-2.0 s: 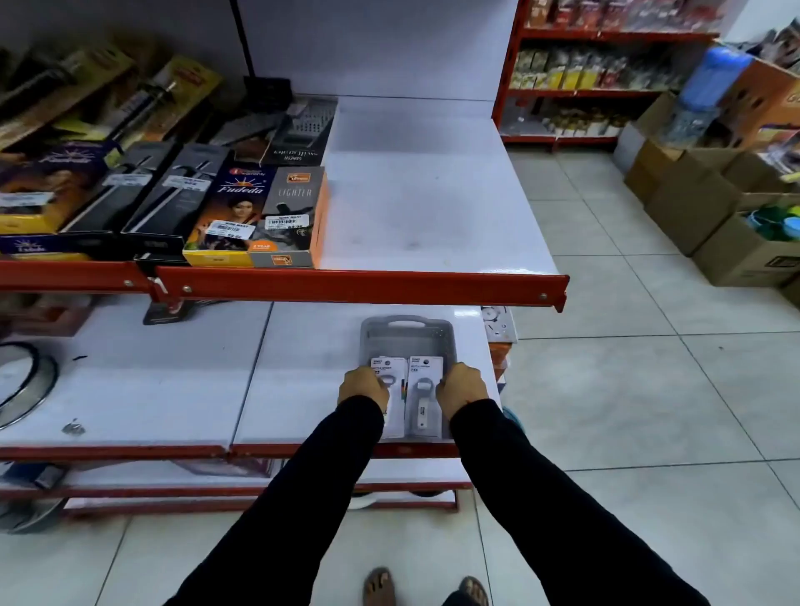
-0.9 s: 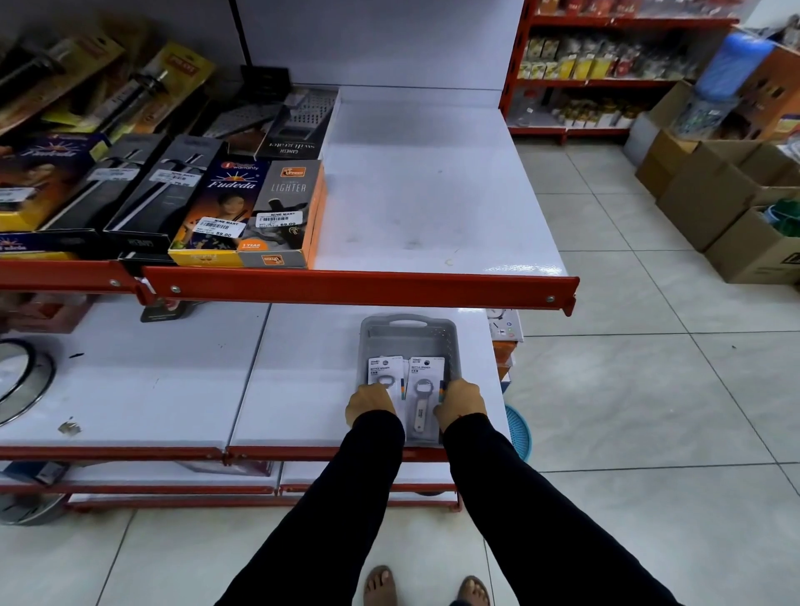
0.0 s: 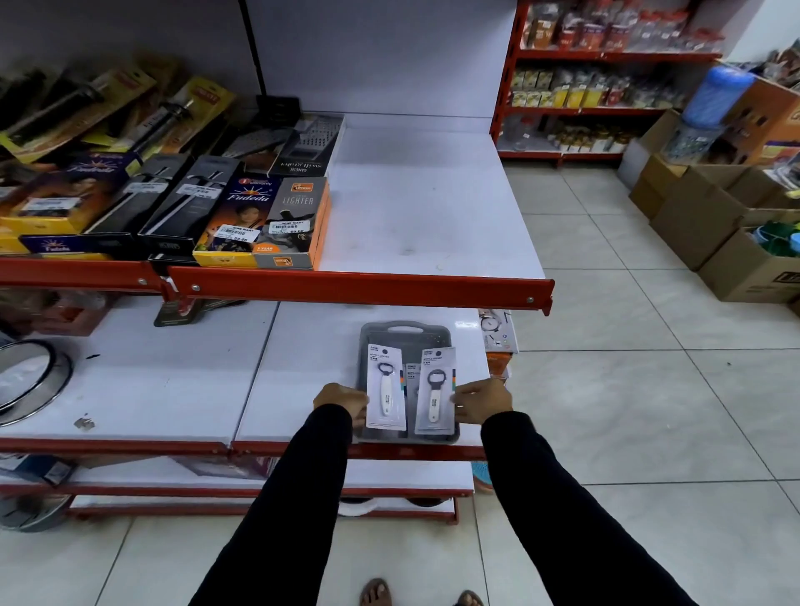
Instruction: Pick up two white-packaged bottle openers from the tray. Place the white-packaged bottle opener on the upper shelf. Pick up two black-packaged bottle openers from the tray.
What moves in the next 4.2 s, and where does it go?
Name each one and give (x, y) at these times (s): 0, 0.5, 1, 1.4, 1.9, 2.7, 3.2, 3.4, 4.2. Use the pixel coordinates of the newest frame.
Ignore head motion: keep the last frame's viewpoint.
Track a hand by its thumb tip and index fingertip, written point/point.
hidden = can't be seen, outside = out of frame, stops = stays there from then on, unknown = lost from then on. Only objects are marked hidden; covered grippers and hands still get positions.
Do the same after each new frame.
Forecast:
white bottle opener pack, rounded handle: (386, 389) (396, 405) (405, 292) (382, 186) (362, 231) (359, 237) stops
white bottle opener pack, flat handle: (436, 392) (470, 421) (510, 308) (460, 203) (421, 235) (405, 240) stops
left hand: (367, 408)/(367, 409) (368, 424)/(370, 423) (366, 319)/(371, 316) (350, 205)/(350, 205) (331, 215)/(319, 205) (372, 206)/(356, 183) (397, 307)/(390, 274) (395, 363)/(390, 337) (386, 397)/(381, 388)
right hand: (451, 404)/(453, 402) (497, 440)/(495, 432) (555, 332)/(545, 318) (489, 218)/(490, 216) (438, 242)/(446, 237) (425, 209)/(445, 189) (430, 287)/(439, 246) (438, 359)/(435, 329) (429, 403)/(436, 397)

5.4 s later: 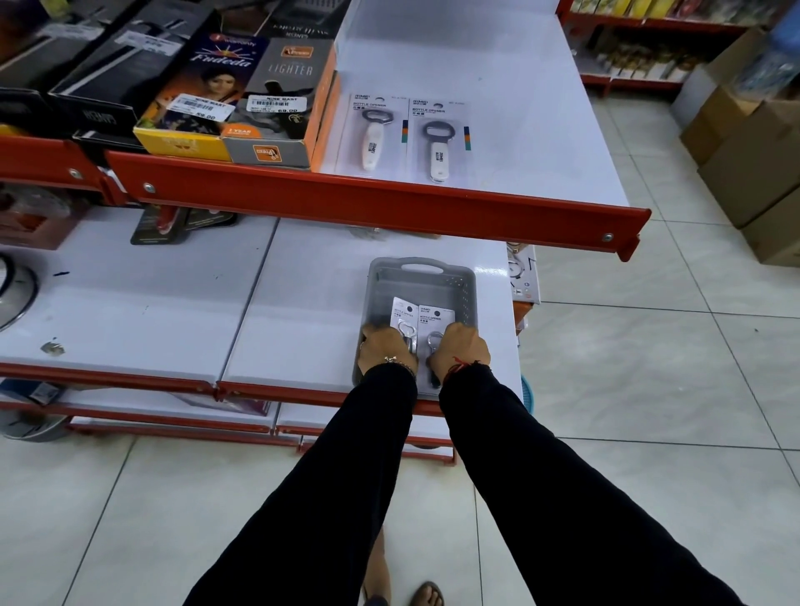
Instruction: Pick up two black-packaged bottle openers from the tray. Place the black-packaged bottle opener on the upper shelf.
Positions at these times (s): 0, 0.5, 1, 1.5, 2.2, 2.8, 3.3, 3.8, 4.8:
black bottle opener pack, rounded handle: (404, 332) (395, 341) (396, 354) (464, 405) (545, 96) (510, 138) (507, 149) stops
black bottle opener pack, flat handle: (432, 340) (429, 346) (453, 369) (622, 455) (773, 42) (628, 118) (627, 118) (650, 67) (650, 67)
left hand: (408, 349)/(389, 339) (376, 352)/(379, 349) (366, 368)/(387, 358) (421, 414)/(446, 407) (485, 100)/(499, 89) (474, 126)/(470, 120) (459, 118)/(467, 107) (454, 185)/(446, 128) (442, 183)/(436, 133)
right hand: (441, 352)/(450, 343) (424, 354)/(445, 352) (466, 376)/(465, 374) (624, 437)/(616, 431) (707, 116)/(720, 97) (619, 155)/(610, 152) (614, 137)/(616, 140) (526, 178)/(510, 131) (529, 188)/(512, 141)

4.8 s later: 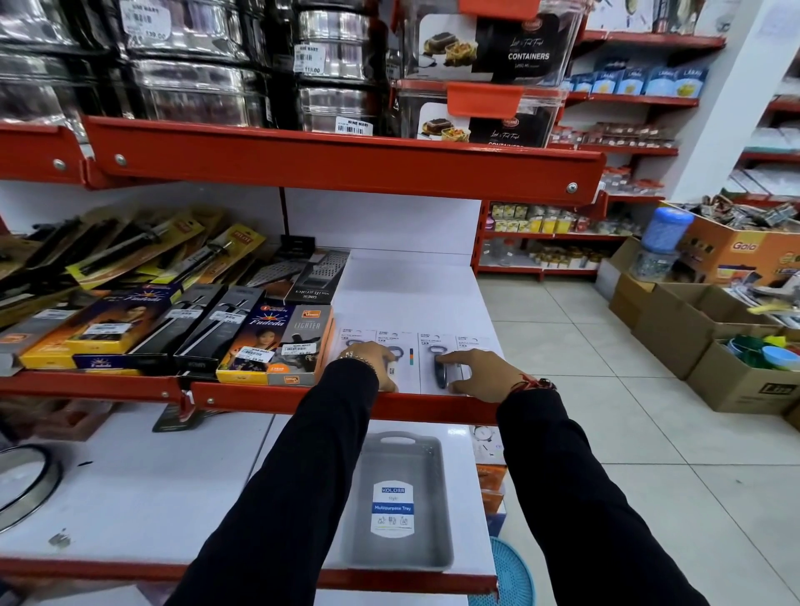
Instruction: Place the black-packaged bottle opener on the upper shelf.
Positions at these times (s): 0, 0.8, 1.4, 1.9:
right hand: (452, 388)/(440, 358) (453, 387)/(438, 358) (466, 382)/(457, 354) (479, 384)/(476, 377)

